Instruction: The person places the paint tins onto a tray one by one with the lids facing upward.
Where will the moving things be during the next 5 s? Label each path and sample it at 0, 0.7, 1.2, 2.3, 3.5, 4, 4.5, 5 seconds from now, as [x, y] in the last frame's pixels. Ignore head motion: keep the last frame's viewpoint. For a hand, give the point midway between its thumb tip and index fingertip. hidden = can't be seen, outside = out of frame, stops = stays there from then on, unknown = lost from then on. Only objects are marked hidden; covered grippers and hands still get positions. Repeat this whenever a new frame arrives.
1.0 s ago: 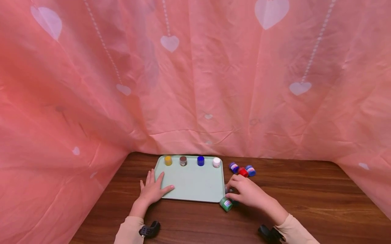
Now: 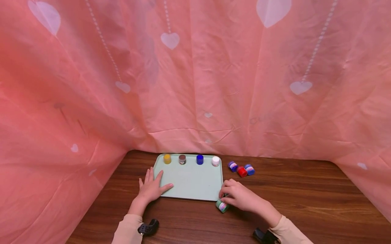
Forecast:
light green paint tin: [222, 205] [220, 208] [216, 210] [198, 192] [180, 176] [178, 172] [174, 170] [166, 170]
right hand: [225, 200] [220, 205] [216, 212] [198, 191] [181, 177] [179, 172] [176, 170] [168, 169]

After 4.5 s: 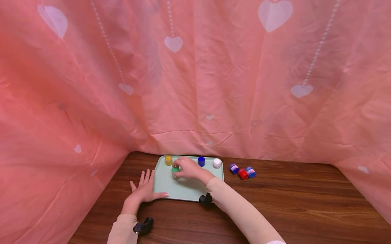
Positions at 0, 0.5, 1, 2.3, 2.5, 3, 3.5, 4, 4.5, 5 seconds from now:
light green paint tin: [175, 171] [167, 172] stops
right hand: [177, 172] [169, 171] [167, 170] [175, 172] [179, 174] [189, 183] [204, 191] [221, 187] [236, 191] [234, 195]

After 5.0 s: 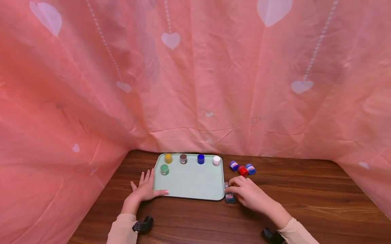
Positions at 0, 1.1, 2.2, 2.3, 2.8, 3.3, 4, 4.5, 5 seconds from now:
dark teal paint tin: [230, 198] [230, 199] [228, 197] [226, 196] [216, 192] [207, 185] [197, 180] [189, 176] [185, 171]
right hand: [233, 193] [236, 197] [230, 194] [229, 193] [220, 190] [210, 184] [200, 180] [192, 176] [188, 171]

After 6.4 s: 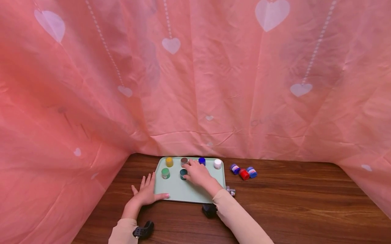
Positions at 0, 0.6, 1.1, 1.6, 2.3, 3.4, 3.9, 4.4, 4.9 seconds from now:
brown paint tin: [230, 191] [230, 191] [230, 191] [230, 191] [230, 191] [230, 190] [231, 188] [230, 185] [221, 179]
right hand: [186, 172] [190, 177] [199, 183] [211, 185] [228, 188] [233, 191] [236, 188] [234, 185] [225, 179]

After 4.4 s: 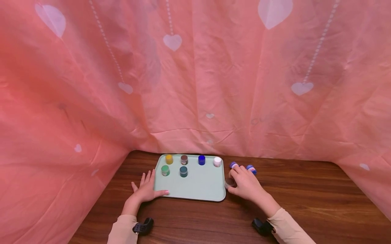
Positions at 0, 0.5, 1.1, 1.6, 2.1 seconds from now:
brown paint tin: [230, 183] [221, 177] [210, 170] [203, 172] [201, 173]
right hand: [233, 183] [225, 177] [213, 171] [206, 172] [204, 173]

